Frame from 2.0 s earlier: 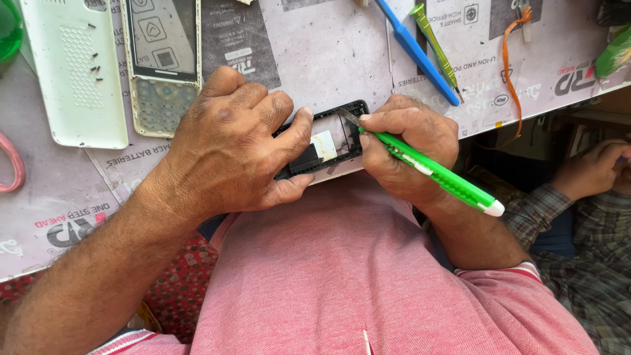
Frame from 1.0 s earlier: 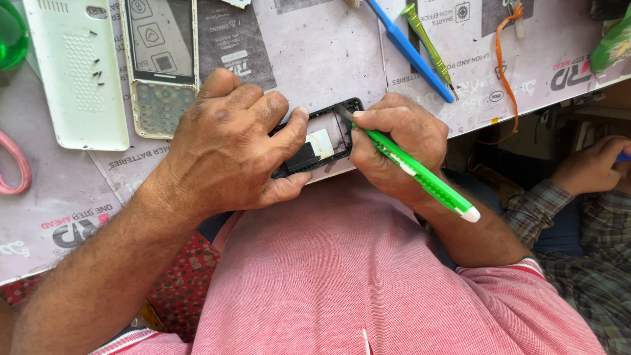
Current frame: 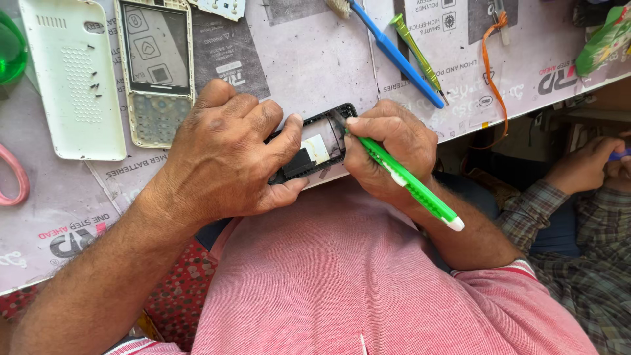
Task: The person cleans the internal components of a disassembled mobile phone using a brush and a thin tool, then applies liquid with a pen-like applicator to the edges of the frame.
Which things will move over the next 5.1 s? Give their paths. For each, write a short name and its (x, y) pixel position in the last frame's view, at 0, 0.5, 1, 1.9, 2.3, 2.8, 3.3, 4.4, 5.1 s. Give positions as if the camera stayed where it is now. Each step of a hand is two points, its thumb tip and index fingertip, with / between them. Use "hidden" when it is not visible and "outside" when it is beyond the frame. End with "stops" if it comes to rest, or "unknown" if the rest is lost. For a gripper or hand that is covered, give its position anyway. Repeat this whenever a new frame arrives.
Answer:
green utility knife: (402, 177) (411, 174) (408, 170) (417, 166) (415, 167) (423, 164) stops
right hand: (347, 129)/(356, 120) (359, 120)/(369, 113) (360, 123)/(367, 117) (360, 122)/(369, 114) (362, 123)/(369, 115) (363, 121)/(372, 112) (362, 121)/(369, 112) (356, 127)/(364, 119) (363, 123)/(370, 115)

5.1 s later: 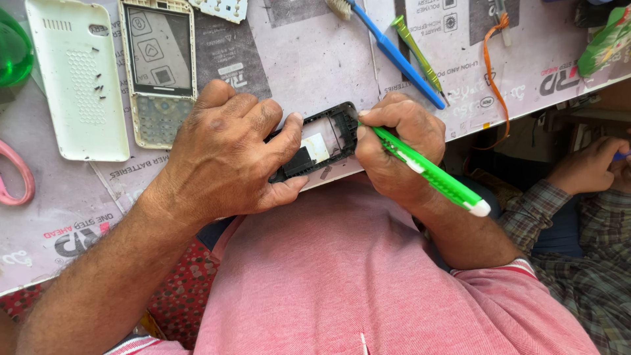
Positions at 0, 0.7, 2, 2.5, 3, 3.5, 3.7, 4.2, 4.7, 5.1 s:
green utility knife: (422, 166) (401, 178) (417, 169) (413, 172) (417, 165) (396, 177) (372, 192) (362, 180) (360, 177) (366, 176)
black phone frame: (314, 144) (313, 144) (311, 148) (313, 147) (312, 145) (298, 150) (299, 150) (296, 145) stops
left hand: (306, 184)/(291, 122) (305, 186)/(288, 124) (302, 188)/(289, 126) (303, 186)/(291, 125) (300, 186)/(289, 128) (283, 203)/(252, 128) (283, 190)/(258, 137) (279, 192)/(254, 142) stops
right hand: (365, 122)/(371, 114) (351, 127)/(359, 122) (362, 128)/(368, 119) (359, 128)/(366, 122) (370, 122)/(379, 115) (351, 144)/(359, 138) (326, 155)/(333, 156) (317, 146)/(324, 143) (315, 146)/(323, 143) (317, 145)/(328, 139)

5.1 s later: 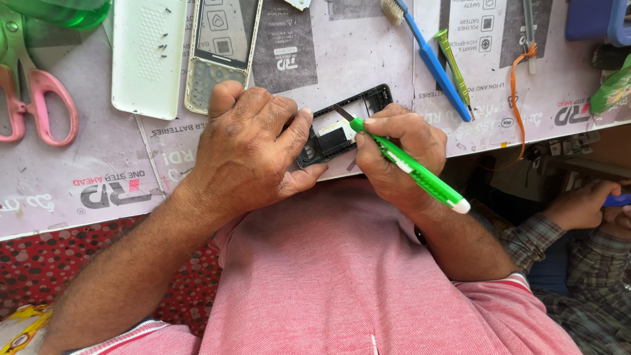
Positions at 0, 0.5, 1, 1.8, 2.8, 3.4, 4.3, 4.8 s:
green utility knife: (404, 161) (405, 163) (405, 161) (404, 160) (395, 165) (397, 166) (362, 185) (369, 184)
right hand: (361, 130)/(376, 122) (360, 130)/(377, 122) (360, 129)/(375, 122) (358, 129)/(374, 123) (352, 133)/(368, 127) (356, 130)/(371, 124) (335, 153)/(340, 145) (337, 147)/(342, 144)

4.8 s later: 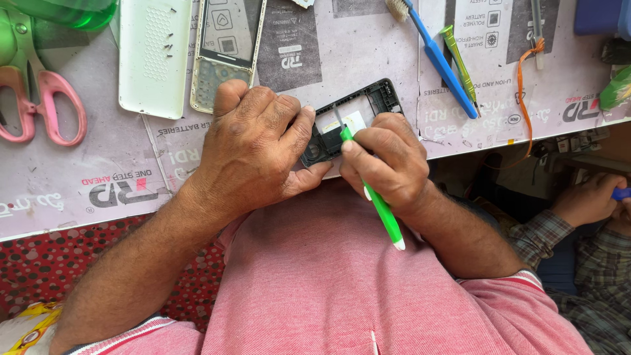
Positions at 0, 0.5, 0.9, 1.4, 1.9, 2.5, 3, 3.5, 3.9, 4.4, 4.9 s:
green utility knife: (371, 184) (368, 183) (398, 172) (401, 169) (402, 162) (398, 163) (386, 166) (387, 163) (388, 163) (370, 177) (376, 173)
left hand: (323, 169)/(308, 113) (323, 169)/(309, 114) (322, 170)/(308, 116) (320, 172)/(309, 117) (322, 171)/(309, 117) (325, 168)/(307, 92) (330, 177)/(299, 86) (329, 179)/(298, 90) (331, 177)/(297, 91) (335, 174)/(298, 84) (340, 174)/(304, 84)
right hand: (339, 147)/(344, 144) (341, 146)/(346, 143) (355, 134)/(368, 132) (357, 131)/(371, 127) (356, 134)/(369, 127) (354, 130)/(368, 125) (340, 135)/(352, 128) (340, 137)/(352, 129) (339, 137)/(353, 130) (324, 153)/(334, 148) (328, 151)/(338, 146)

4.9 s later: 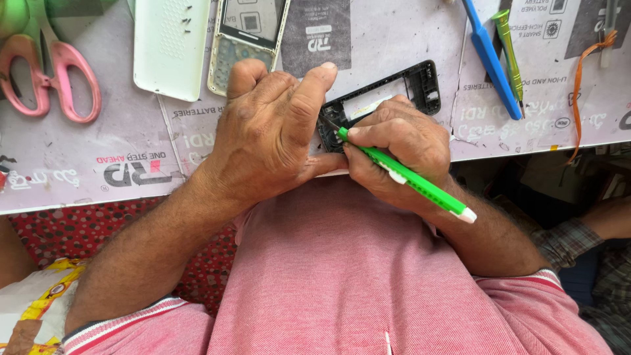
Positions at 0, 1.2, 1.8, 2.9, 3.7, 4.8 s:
green utility knife: (400, 171) (405, 171) (411, 168) (604, 8) (592, 22) (592, 22)
blue toothbrush: (485, 48) (485, 48) (485, 48) (485, 48) (408, 120) (416, 91)
left hand: (359, 168)/(329, 67) (359, 169)/(328, 68) (357, 158)/(327, 71) (346, 140)/(346, 66) (338, 139)/(320, 87) (340, 134)/(334, 81)
right hand: (348, 142)/(360, 138) (350, 141)/(362, 139) (352, 139)/(363, 135) outside (392, 128)/(376, 120) (392, 104)/(386, 101)

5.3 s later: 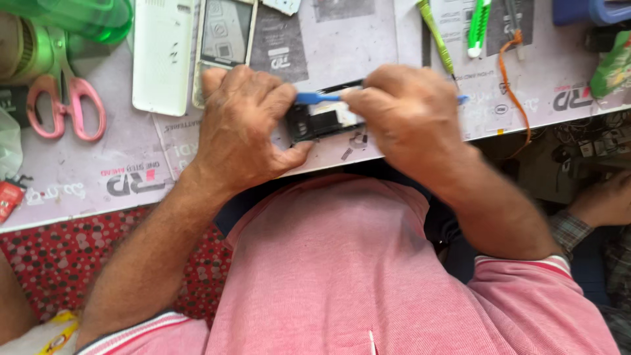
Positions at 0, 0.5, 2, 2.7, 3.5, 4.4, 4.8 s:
black phone frame: (333, 111) (334, 108) (335, 110) (332, 109) (331, 112) (331, 124) (339, 131)
blue toothbrush: (370, 98) (413, 87) (419, 96) (365, 116) (357, 116) (362, 99) (384, 111)
left hand: (309, 144)/(295, 96) (312, 143)/(293, 96) (315, 149)/(291, 101) (309, 144)/(287, 101) (310, 137)/(287, 101) (309, 144)/(299, 100) (308, 140)/(278, 134)
right hand: (355, 102)/(350, 96) (380, 83)/(383, 83) (405, 96)/(405, 93) (356, 121)/(351, 124) (336, 123)/(332, 118) (348, 105)/(341, 106) (382, 116)/(385, 104)

